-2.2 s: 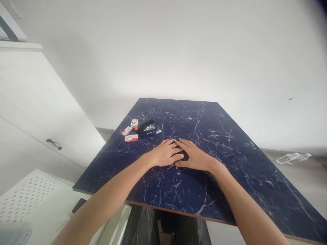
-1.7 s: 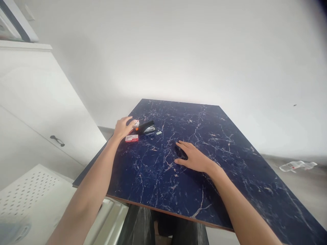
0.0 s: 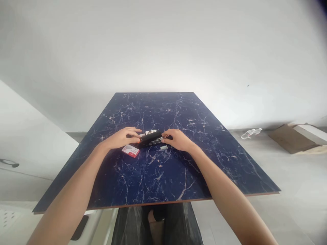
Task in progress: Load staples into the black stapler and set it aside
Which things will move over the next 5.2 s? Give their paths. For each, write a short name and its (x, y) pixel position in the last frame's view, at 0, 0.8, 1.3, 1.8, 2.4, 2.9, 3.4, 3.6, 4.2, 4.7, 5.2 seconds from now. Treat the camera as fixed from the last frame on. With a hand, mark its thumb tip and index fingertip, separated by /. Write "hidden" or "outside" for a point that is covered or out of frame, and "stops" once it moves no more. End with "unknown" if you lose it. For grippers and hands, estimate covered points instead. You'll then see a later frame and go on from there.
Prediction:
black stapler: (151, 139) (151, 137) (150, 137) (152, 136) (151, 136) (150, 136) (150, 136) (150, 137) (151, 136) (152, 135) (158, 139)
silver strip of staples: (164, 148) (162, 147) (176, 125) (171, 128) (165, 137) (165, 136) (167, 137) (164, 137) hidden hidden hidden
left hand: (141, 141)/(141, 141) (143, 141)/(143, 137) (143, 141)/(144, 136) (143, 137)/(145, 135) (145, 144)/(145, 136) (144, 143)/(145, 136) (142, 143)/(142, 137) (143, 143)/(143, 138) (144, 143)/(144, 138) (148, 146)/(146, 140) (130, 154)/(138, 145)
right hand: (163, 139)/(162, 138) (163, 148)/(164, 150) (176, 123)/(177, 128) (170, 131)/(173, 131) (168, 139)/(167, 138) (167, 139)/(167, 136) (177, 137)/(175, 136) (174, 143)/(169, 142) (168, 145)/(169, 143) (165, 139)/(167, 134) (160, 135)/(164, 136)

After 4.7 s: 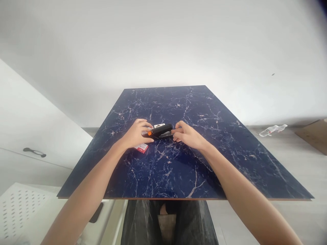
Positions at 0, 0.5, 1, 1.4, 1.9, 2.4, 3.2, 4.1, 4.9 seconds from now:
black stapler: (160, 131) (166, 135) (166, 135) (165, 135) (166, 136) (164, 142) (164, 142) (164, 142) (166, 140)
red staple box: (142, 148) (141, 146) (146, 143) (147, 129) (154, 138) (155, 144) (155, 147) (155, 147) (158, 148)
red staple box: (147, 129) (147, 129) (147, 129) (148, 133) (156, 142) (155, 151) (155, 155) (155, 155) (159, 156)
small white printed box: (159, 126) (159, 126) (159, 126) (159, 126) (159, 126) (159, 126) (159, 127) (155, 132) (158, 136)
left hand: (156, 142)/(155, 136) (139, 149)/(146, 141) (145, 146)/(151, 138) (148, 133)/(152, 128) (157, 148)/(160, 133) (158, 155)/(164, 133) (158, 142)/(160, 124) (152, 139)/(160, 128) (157, 159)/(160, 125)
right hand: (174, 135)/(176, 130) (169, 131)/(173, 132) (169, 132)/(172, 133) (169, 132)/(172, 134) (166, 136)/(172, 133) (165, 143)/(169, 138) (165, 143)/(168, 138) (165, 142)/(168, 139) (163, 144)/(166, 130)

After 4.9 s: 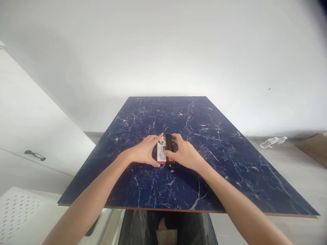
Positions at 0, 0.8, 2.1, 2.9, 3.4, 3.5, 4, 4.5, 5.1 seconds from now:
black stapler: (169, 147) (230, 128) (231, 129) (231, 129) (231, 129) (231, 129) (232, 125) (204, 124) (131, 123)
red staple box: (161, 154) (223, 131) (222, 132) (222, 132) (222, 132) (222, 132) (221, 132) (195, 129) (125, 129)
red staple box: (162, 163) (224, 136) (221, 137) (221, 137) (221, 137) (221, 137) (221, 136) (195, 135) (125, 135)
small white printed box: (162, 142) (220, 124) (217, 124) (217, 124) (217, 124) (217, 124) (218, 124) (193, 122) (129, 122)
left hand: (160, 166)/(163, 132) (222, 140)/(221, 116) (168, 158)/(170, 137) (167, 149)/(165, 134) (168, 148)/(165, 130) (168, 145)/(166, 128) (161, 135)/(156, 144) (165, 138)/(155, 146) (122, 123)/(125, 125)
right hand: (166, 150)/(169, 137) (228, 127)/(229, 128) (168, 163)/(167, 135) (171, 150)/(172, 134) (173, 148)/(173, 134) (175, 145)/(175, 132) (230, 126)/(235, 126) (201, 126)/(203, 127) (128, 126)/(136, 123)

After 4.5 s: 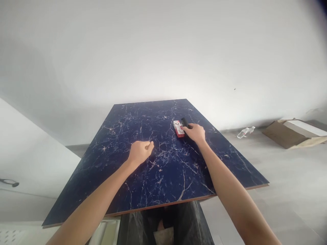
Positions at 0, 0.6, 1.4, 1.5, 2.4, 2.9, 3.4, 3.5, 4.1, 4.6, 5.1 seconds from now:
black stapler: (185, 125) (120, 132) (119, 134) (121, 135) (121, 132) (118, 132) stops
red staple box: (179, 131) (114, 139) hidden hidden hidden hidden hidden hidden (110, 138) (123, 134) hidden
red staple box: (180, 135) (114, 144) hidden hidden hidden hidden hidden hidden hidden hidden (103, 143)
small white printed box: (177, 125) (117, 131) stops
left hand: (152, 143)/(143, 151) (110, 133)/(113, 134) (123, 140)/(120, 132) (122, 140)/(122, 132) (121, 135)/(125, 127) (122, 135)/(120, 128) (123, 136)/(121, 128) (123, 135)/(120, 127) (111, 141)/(109, 137) (123, 136)/(120, 135) (132, 141)/(134, 141)
right hand: (184, 127)/(186, 128) (117, 135)/(124, 132) (134, 127)/(133, 126) (136, 126)/(135, 125) unknown

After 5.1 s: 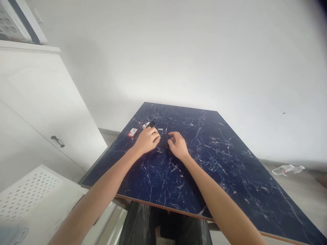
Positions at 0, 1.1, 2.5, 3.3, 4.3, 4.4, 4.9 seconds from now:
black stapler: (151, 125) (151, 125) (151, 125) (164, 130) (176, 142) (175, 141) (178, 145)
red staple box: hidden (152, 137) (152, 137) (156, 140) (164, 159) stops
small white printed box: (146, 125) (146, 125) hidden (162, 124) (174, 133) (179, 140) (179, 140)
silver strip of staples: (160, 129) (160, 129) (160, 129) (160, 129) hidden hidden (188, 148)
left hand: (160, 138)/(161, 139) (188, 162)/(188, 151) (145, 123)/(139, 118) (162, 132)/(160, 131) (174, 138)/(176, 137) (175, 144)/(176, 137) (175, 149)/(178, 146)
right hand: (172, 141)/(169, 136) (187, 168)/(187, 144) (187, 161)/(186, 146) (186, 157)/(184, 148) (178, 150)/(176, 151) (179, 151)/(177, 152) (189, 149)/(189, 149)

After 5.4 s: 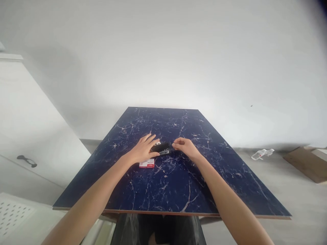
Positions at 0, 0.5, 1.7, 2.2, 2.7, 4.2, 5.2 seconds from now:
red staple box: (147, 163) (147, 163) (147, 163) (147, 163) (147, 163) (147, 163) (149, 154)
left hand: (160, 152)/(161, 138) (157, 150)/(156, 146) (158, 150)/(157, 146) (153, 154)/(151, 150) (159, 154)/(155, 151) (148, 150)/(150, 144) (148, 155)/(154, 141)
right hand: (172, 145)/(173, 143) (176, 151)/(175, 150) (171, 150)/(170, 149) (175, 154)/(176, 154) (165, 155)/(170, 156) (167, 149)/(169, 154) (167, 149)/(170, 155)

